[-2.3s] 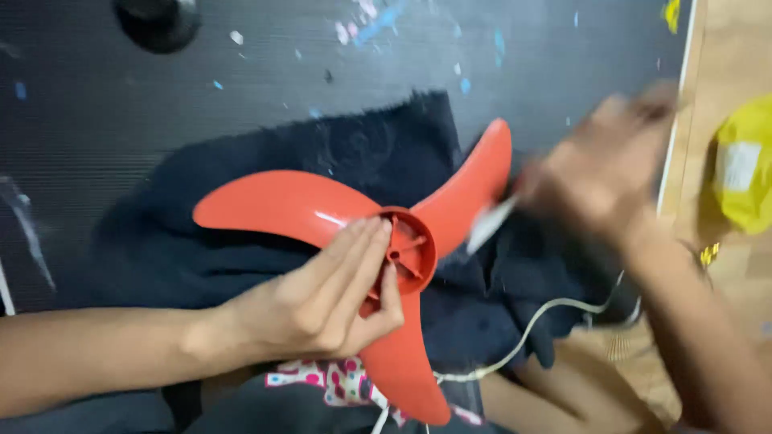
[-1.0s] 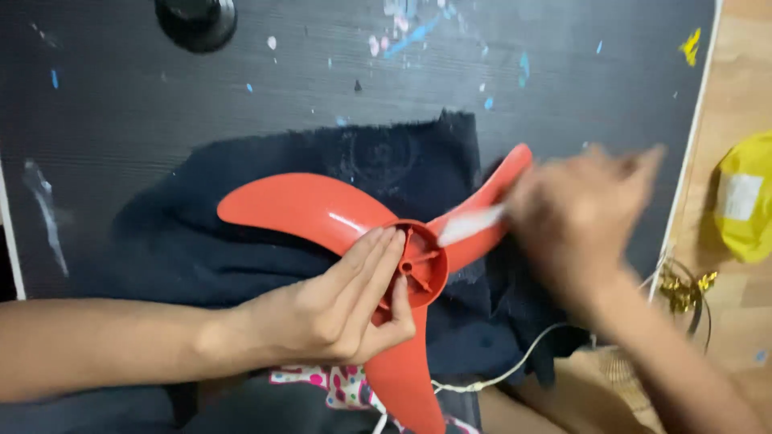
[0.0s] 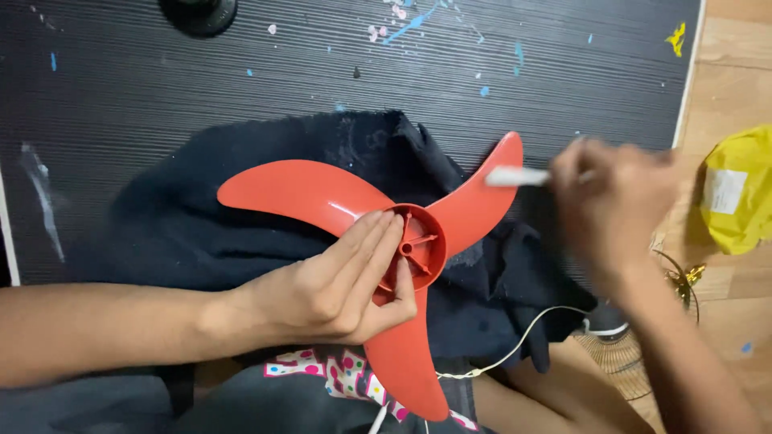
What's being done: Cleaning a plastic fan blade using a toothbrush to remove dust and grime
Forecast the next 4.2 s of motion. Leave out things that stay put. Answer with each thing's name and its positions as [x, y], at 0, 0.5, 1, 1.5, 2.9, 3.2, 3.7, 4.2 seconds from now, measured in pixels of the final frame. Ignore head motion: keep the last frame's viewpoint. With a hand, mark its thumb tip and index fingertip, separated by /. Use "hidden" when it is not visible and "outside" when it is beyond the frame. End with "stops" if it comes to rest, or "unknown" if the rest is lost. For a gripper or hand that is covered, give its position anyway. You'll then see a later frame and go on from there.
white toothbrush: [531, 177] [549, 167] [548, 172] [539, 162] [507, 179] [481, 222] [511, 186] [549, 158]
right hand: [579, 143]/[578, 174] [579, 146]/[574, 167] [580, 150]/[575, 177] [577, 138]/[573, 163] [569, 136]/[570, 168] [549, 163]/[551, 197] [568, 146]/[574, 181] [585, 133]/[581, 167]

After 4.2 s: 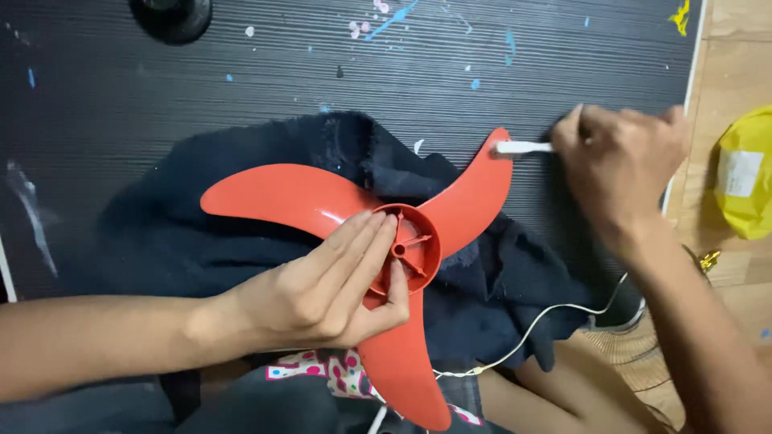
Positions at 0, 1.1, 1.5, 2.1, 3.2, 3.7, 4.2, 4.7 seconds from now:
white toothbrush: [537, 147] [527, 176] [487, 235] [540, 183] [433, 266] [453, 238] [459, 211] [443, 204]
right hand: [571, 120]/[569, 154] [580, 141]/[574, 183] [538, 159]/[552, 201] [585, 145]/[592, 186] [461, 173]/[480, 210] [489, 165]/[516, 196] [466, 132]/[507, 188] [416, 127]/[454, 162]

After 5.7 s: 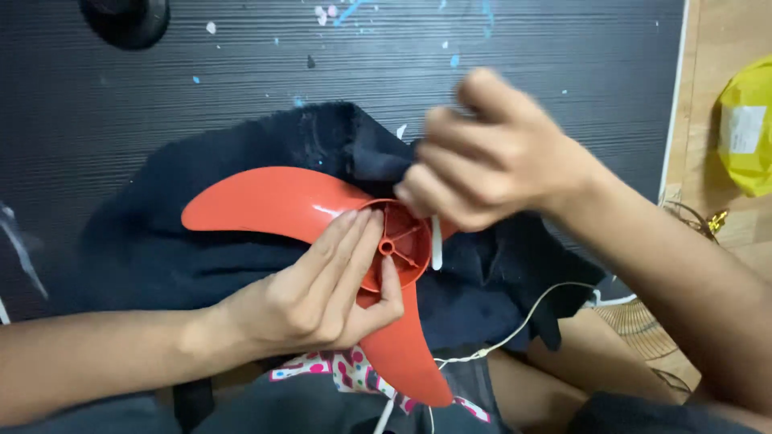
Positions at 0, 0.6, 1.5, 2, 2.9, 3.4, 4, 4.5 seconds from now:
white toothbrush: [437, 236] [483, 109] [482, 156] [493, 145] [456, 197] [463, 196] [492, 151] [483, 187]
red plastic fan blade: [386, 246] [381, 228] [383, 238] [385, 237] [377, 246] [378, 242] stops
left hand: [373, 257]/[378, 255] [365, 243]/[373, 242] [376, 246]/[375, 248] [372, 245]/[375, 245] [359, 253]/[368, 251] stops
right hand: [420, 126]/[462, 155] [503, 51]/[518, 74] [542, 113]/[552, 161] [548, 119]/[553, 164] [543, 125]/[542, 175] [540, 129]/[542, 181] [551, 112]/[563, 160] [538, 131]/[550, 177]

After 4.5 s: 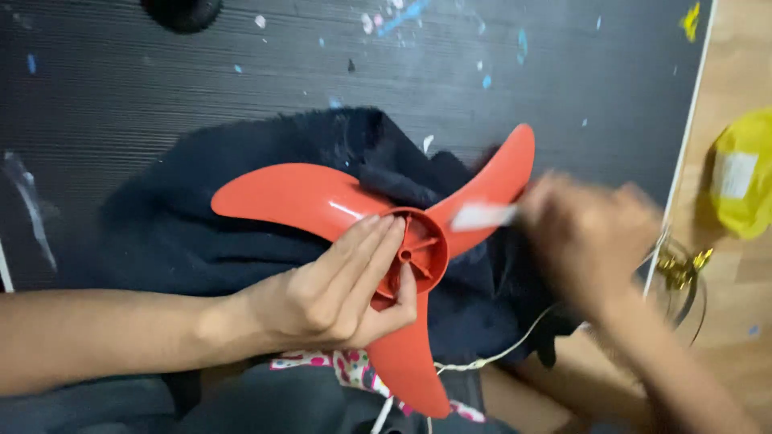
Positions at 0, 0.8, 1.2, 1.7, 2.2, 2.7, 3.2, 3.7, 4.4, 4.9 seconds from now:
white toothbrush: [497, 216] [517, 210] [498, 237] [510, 223] [522, 211] [537, 193] [531, 207] [513, 214] [495, 235] [475, 250]
right hand: [554, 171]/[561, 214] [558, 180]/[564, 216] [569, 184]/[569, 225] [574, 173]/[575, 214] [575, 167]/[575, 211] [580, 170]/[570, 205] [559, 172]/[555, 200] [554, 168]/[555, 204] [550, 171]/[566, 217] [530, 180]/[548, 223]

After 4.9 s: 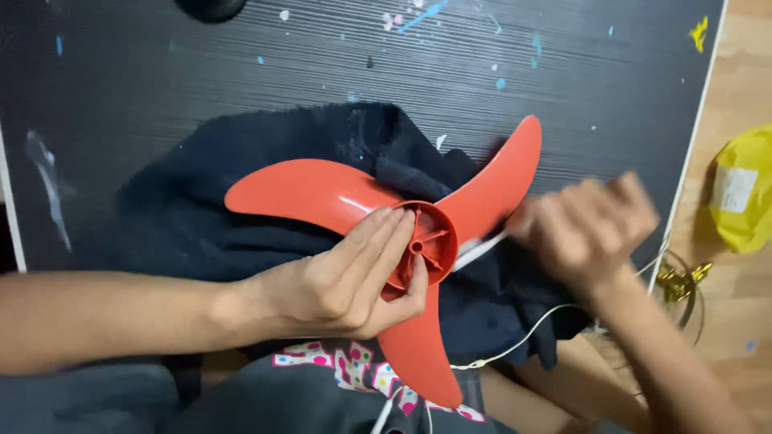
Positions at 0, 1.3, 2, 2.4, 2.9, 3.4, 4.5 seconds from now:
white toothbrush: [487, 246] [497, 242] [519, 217] [515, 226] [498, 239] [481, 248] [506, 227]
right hand: [547, 179]/[562, 221] [562, 175]/[568, 219] [587, 156]/[586, 201] [561, 168]/[569, 213] [558, 173]/[567, 224] [542, 174]/[552, 220] [564, 170]/[564, 215]

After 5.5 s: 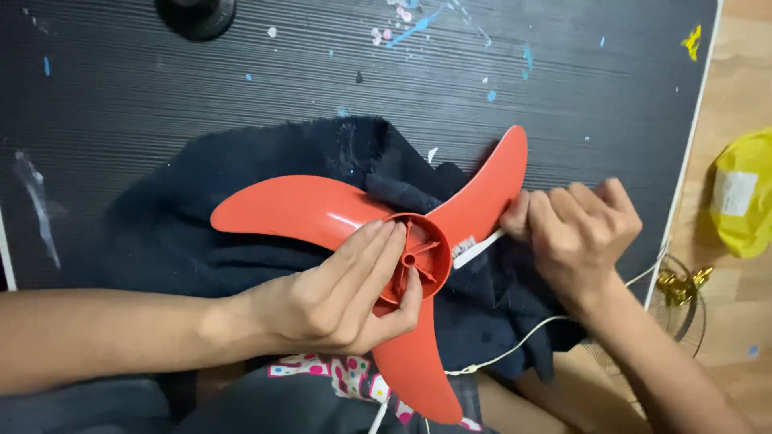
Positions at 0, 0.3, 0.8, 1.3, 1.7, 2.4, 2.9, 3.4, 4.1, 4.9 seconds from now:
white toothbrush: [486, 244] [486, 247] [490, 244] [507, 222] [515, 214] [486, 248] [478, 254] [482, 212] [482, 209] [531, 156]
right hand: [544, 176]/[544, 211] [543, 174]/[550, 221] [548, 178]/[546, 209] [573, 166]/[571, 207] [564, 168]/[564, 207] [545, 178]/[553, 222] [513, 182]/[534, 214] [548, 155]/[548, 191] [568, 157]/[560, 205] [570, 142]/[574, 177]

